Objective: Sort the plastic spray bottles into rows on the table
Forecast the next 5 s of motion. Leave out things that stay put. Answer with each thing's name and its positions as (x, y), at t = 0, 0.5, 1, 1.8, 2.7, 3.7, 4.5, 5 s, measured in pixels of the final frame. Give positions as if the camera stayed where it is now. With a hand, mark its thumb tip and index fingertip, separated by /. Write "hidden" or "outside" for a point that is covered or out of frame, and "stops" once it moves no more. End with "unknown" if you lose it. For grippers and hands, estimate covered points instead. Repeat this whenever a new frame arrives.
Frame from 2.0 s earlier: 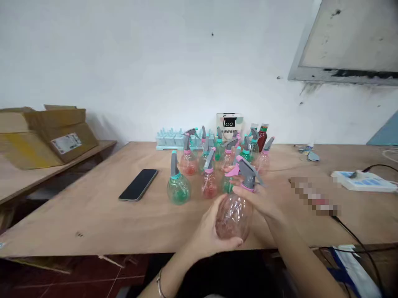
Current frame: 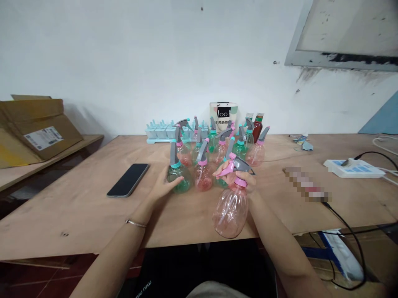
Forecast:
pink spray bottle: (232, 204) (233, 208) (221, 189) (218, 200) (267, 171) (254, 163) stops
green spray bottle: (224, 171) (224, 171) (224, 171) (224, 171) (224, 171) (224, 171) (227, 182) (226, 181)
right hand: (236, 173)/(228, 171) (232, 177)/(227, 178) (224, 156)/(218, 159) (218, 170)/(211, 171) (270, 154)/(273, 151) (237, 162)/(248, 152) (222, 168)/(220, 158) (221, 164)/(220, 163)

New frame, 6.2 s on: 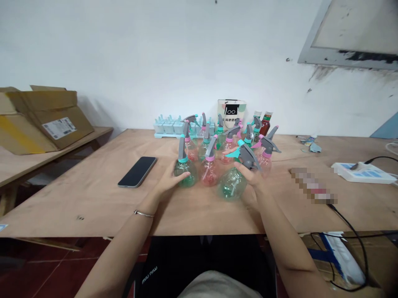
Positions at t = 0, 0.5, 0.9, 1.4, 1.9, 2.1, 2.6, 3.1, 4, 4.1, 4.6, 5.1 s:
green spray bottle: (234, 178) (234, 175) (235, 174) (234, 166) (237, 161) stops
pink spray bottle: (209, 168) (209, 168) (209, 168) (209, 168) (209, 168) (209, 168) (210, 170) (216, 176) (217, 193) (216, 192) (218, 193) (211, 188)
right hand: (233, 161)/(233, 158) (234, 160)/(232, 153) (236, 161)/(233, 154) (233, 148)/(241, 144) (242, 159)/(256, 149) (222, 167)/(236, 155) (204, 157)/(210, 144) (214, 158)/(211, 157) (220, 164)/(219, 167) (221, 163)/(218, 163) (219, 167)/(219, 168) (217, 159)/(212, 154)

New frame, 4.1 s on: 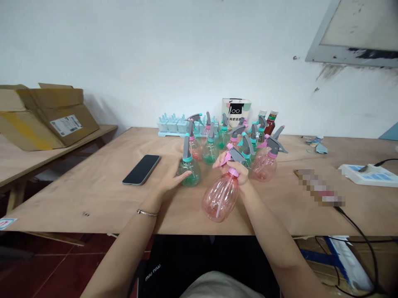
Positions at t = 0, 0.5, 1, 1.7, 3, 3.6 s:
pink spray bottle: (222, 192) (223, 193) (216, 187) (222, 194) (220, 166) (221, 167)
left hand: (190, 170)/(189, 156) (191, 169)/(190, 155) (191, 169)/(190, 156) (191, 170)/(190, 156) (191, 171)/(189, 155) (199, 155)/(190, 138)
right hand: (228, 163)/(224, 162) (225, 166)/(225, 167) (223, 158)/(218, 153) (223, 160)/(220, 160) (213, 147)/(215, 148) (215, 166)/(237, 148)

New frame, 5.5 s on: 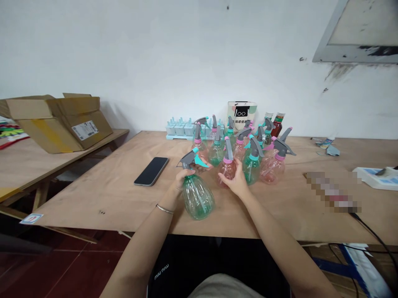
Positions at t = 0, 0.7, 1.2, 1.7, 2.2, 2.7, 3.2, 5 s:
green spray bottle: hidden (198, 192) (197, 192) (198, 183) (199, 169) stops
pink spray bottle: (200, 147) (200, 147) (200, 147) (200, 147) (200, 147) (200, 147) (195, 147) (227, 217)

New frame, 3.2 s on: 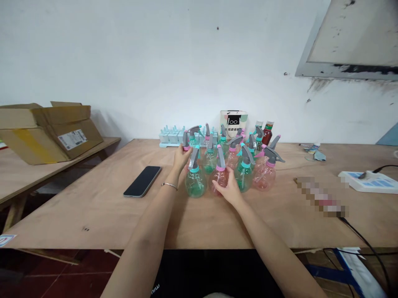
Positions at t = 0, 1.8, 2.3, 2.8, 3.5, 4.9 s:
pink spray bottle: (266, 173) (266, 173) (266, 173) (266, 173) (266, 173) (287, 155)
pink spray bottle: (188, 156) (218, 228) (181, 187) (145, 146) (187, 160) (188, 164)
left hand: (193, 148)/(189, 147) (217, 193)/(222, 190) unknown
right hand: (214, 181)/(223, 166) (215, 182)/(224, 165) (214, 183)/(225, 165) (214, 180)/(225, 164) (219, 180)/(231, 162) (288, 148)/(295, 149)

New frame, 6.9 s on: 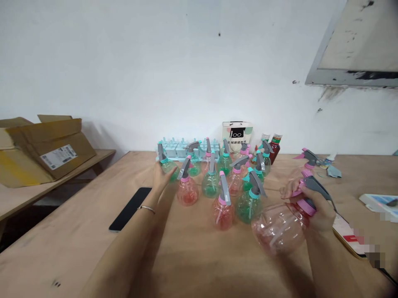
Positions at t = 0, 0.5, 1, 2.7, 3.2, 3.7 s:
pink spray bottle: (285, 223) (278, 231) (277, 244) (307, 185) (300, 183) (305, 189)
left hand: (176, 167)/(165, 159) (171, 173)/(160, 164) (193, 198)/(179, 177) (176, 196)/(176, 191) (173, 196)/(174, 190) unknown
right hand: (299, 187)/(294, 192) (293, 195)/(287, 198) (290, 200)/(282, 205) (315, 162)/(317, 163) (300, 171)/(306, 167) (256, 203)/(267, 171)

